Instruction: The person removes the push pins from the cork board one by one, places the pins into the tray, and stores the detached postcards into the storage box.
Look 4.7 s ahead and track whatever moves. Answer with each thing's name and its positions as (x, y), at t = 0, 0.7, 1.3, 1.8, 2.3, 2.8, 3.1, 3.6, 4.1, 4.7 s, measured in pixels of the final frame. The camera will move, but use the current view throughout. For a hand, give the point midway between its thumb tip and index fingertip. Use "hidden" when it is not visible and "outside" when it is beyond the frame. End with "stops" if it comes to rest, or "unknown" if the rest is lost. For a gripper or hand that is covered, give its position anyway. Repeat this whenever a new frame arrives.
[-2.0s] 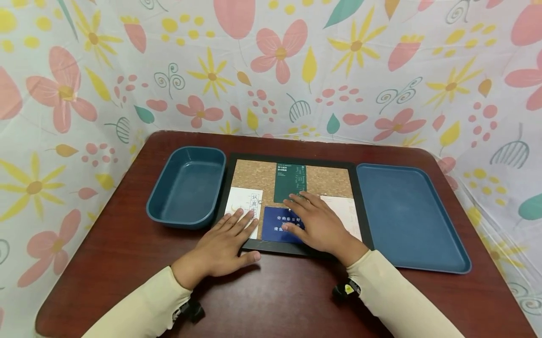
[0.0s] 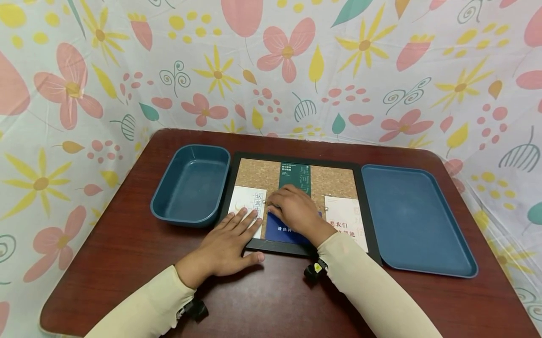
right hand: (276, 205) (273, 202) (272, 202) (272, 201) (274, 202) (273, 200) (277, 204) (286, 204) (293, 204) (300, 204)

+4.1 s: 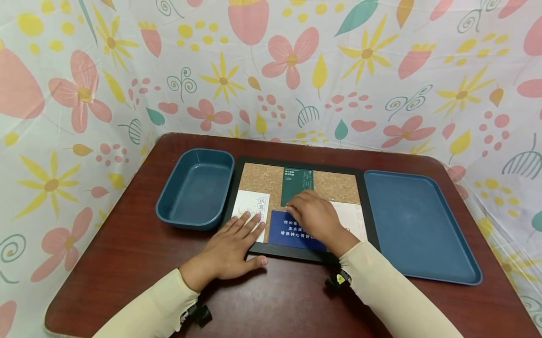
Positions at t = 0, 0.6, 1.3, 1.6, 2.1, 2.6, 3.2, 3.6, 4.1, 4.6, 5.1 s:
right hand: (296, 208) (302, 208) (310, 210) (314, 210) (318, 211) (326, 211) (333, 212) (338, 213) (342, 214) (346, 214) (349, 214)

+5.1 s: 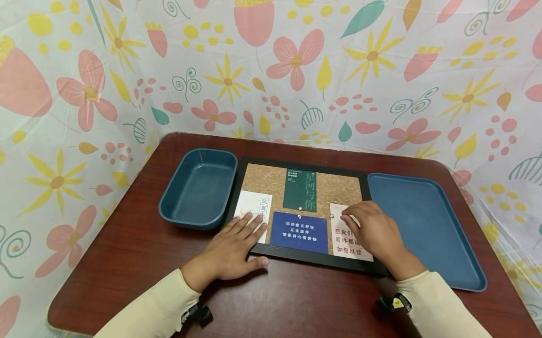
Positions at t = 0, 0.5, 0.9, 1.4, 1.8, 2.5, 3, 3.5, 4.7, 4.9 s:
right hand: (352, 217) (356, 218) (359, 219) (362, 219) (365, 219) (369, 219) (373, 220) (377, 221) (385, 224) (387, 225)

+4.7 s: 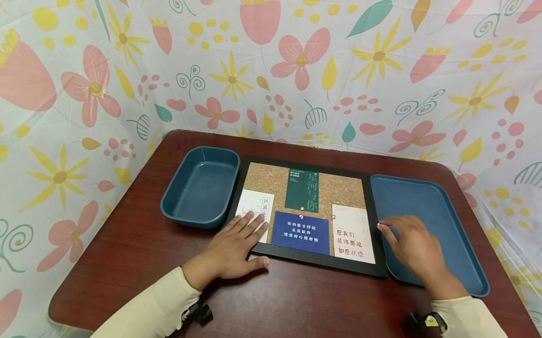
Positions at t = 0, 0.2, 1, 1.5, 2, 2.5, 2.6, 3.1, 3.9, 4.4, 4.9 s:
right hand: (388, 226) (389, 227) (398, 229) (400, 231) (400, 231) (395, 229) (394, 229) (392, 229) (381, 226) (374, 223) (359, 219)

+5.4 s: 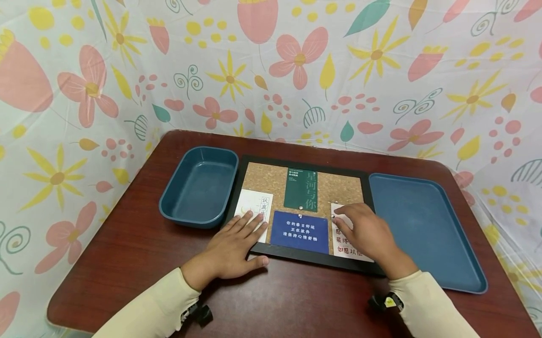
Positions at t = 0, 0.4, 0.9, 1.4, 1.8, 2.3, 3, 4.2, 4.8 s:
right hand: (344, 217) (338, 217) (332, 216) (324, 217) (319, 217) (312, 218) (298, 218) (284, 216) (280, 215)

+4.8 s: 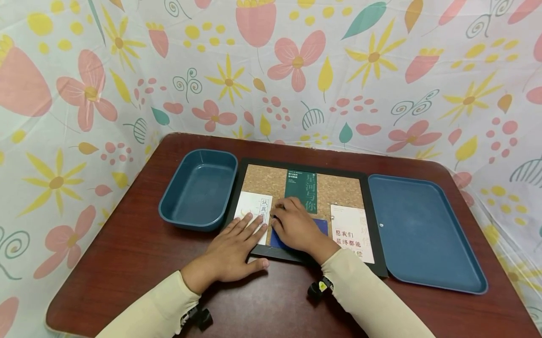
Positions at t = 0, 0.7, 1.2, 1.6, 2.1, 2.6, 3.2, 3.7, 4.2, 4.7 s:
white postcard with yellow moons: (254, 209) (253, 209) (252, 208) (256, 208) (273, 208) (288, 208) stops
left hand: (276, 243) (275, 242) (273, 241) (272, 241) (273, 241) (272, 239) (244, 211) (180, 172) (180, 182) (180, 194)
right hand: (280, 216) (276, 215) (272, 217) (277, 215) (297, 213) (313, 214) stops

